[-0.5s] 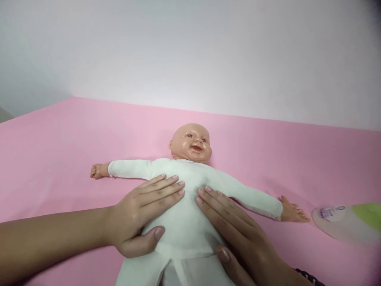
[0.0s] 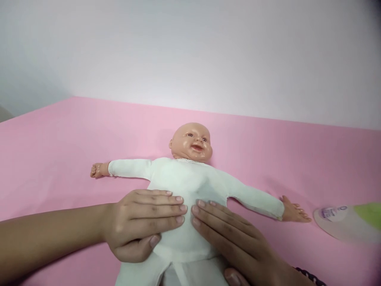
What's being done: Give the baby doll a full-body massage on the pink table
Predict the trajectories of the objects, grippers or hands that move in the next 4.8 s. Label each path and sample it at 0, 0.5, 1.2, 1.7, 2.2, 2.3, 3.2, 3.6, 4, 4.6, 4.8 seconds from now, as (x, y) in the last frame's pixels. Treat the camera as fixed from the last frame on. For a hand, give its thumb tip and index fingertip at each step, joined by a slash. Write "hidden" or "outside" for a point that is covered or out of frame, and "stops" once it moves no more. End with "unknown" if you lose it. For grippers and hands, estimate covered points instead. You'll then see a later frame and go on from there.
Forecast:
left hand: (156, 236)/(188, 220) (158, 229)/(187, 201) (159, 238)/(191, 221) (161, 225)/(187, 197) (158, 228)/(187, 223) (158, 230)/(189, 220) (164, 232)/(186, 188) (165, 231)/(185, 186) (162, 241)/(190, 202) (168, 201)/(178, 165) (168, 201)/(177, 164)
right hand: (222, 268)/(195, 222) (216, 269)/(199, 205) outside/(191, 218) (215, 237)/(200, 200) (219, 277)/(193, 219) (217, 276)/(192, 218) (213, 258)/(199, 194) (219, 223)/(208, 191) (218, 229)/(203, 200) (216, 208)/(212, 175) (217, 204)/(214, 173)

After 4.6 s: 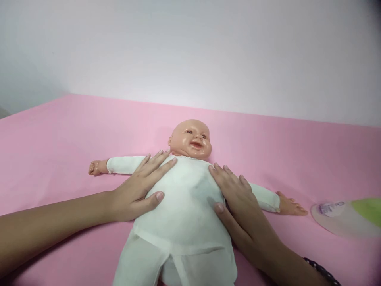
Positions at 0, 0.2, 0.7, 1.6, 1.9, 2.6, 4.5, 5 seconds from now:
baby doll with white cloth body: (183, 212) (183, 212) (183, 212) (183, 212) (183, 212) (183, 212) (182, 202) (180, 194)
left hand: (166, 196)/(176, 161) (166, 196)/(176, 160) (153, 237)/(185, 203) (160, 235)/(189, 189) (160, 229)/(183, 180) (155, 213)/(171, 200) (142, 162)/(149, 142) (139, 160)/(115, 129)
right hand: (215, 203)/(211, 170) (215, 199)/(213, 168) (222, 243)/(201, 211) outside/(194, 196) (223, 270)/(200, 188) (233, 231)/(212, 212) unknown

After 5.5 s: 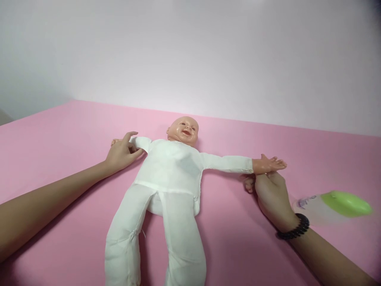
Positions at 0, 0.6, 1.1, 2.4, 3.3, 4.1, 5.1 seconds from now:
left hand: (142, 150)/(138, 135) (150, 157)/(145, 134) (147, 157)/(149, 132) (144, 173)/(146, 153) (136, 134)/(136, 129) (135, 133)/(139, 133) (143, 165)/(153, 153)
right hand: (251, 161)/(246, 160) (237, 172)/(238, 170) (243, 167)/(239, 168) (207, 182)/(197, 167) unknown

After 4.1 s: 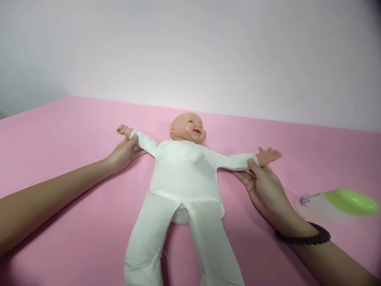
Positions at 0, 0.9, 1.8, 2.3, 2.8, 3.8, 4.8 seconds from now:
left hand: (141, 135)/(145, 134) (155, 170)/(164, 156) (155, 176)/(160, 162) (139, 136)/(140, 136) (143, 145)/(141, 129) (140, 139)/(140, 129) (140, 134)/(137, 130)
right hand: (247, 158)/(253, 148) (221, 184)/(216, 170) (216, 189)/(218, 175) (251, 159)/(262, 151) unknown

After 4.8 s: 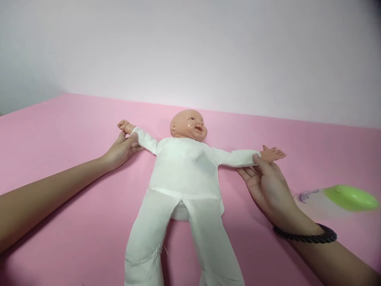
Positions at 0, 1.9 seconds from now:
left hand: (139, 131)/(136, 127) (126, 133)/(127, 132)

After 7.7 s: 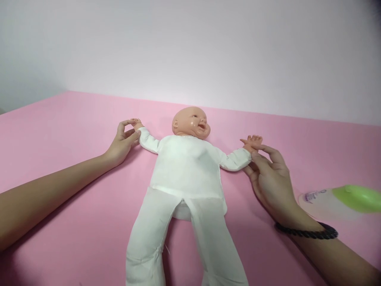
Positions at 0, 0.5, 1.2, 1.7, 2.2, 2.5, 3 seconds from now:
left hand: (141, 131)/(138, 124) (148, 135)/(152, 130) (144, 175)/(149, 164) (147, 170)/(156, 159) (155, 132)/(157, 141) (159, 130)/(156, 140) (150, 153)/(152, 141)
right hand: (254, 152)/(256, 144) (239, 145)/(222, 146) (240, 190)/(239, 179) (241, 186)/(234, 175) (233, 145)/(229, 147) (225, 143)/(223, 151) (239, 166)/(241, 145)

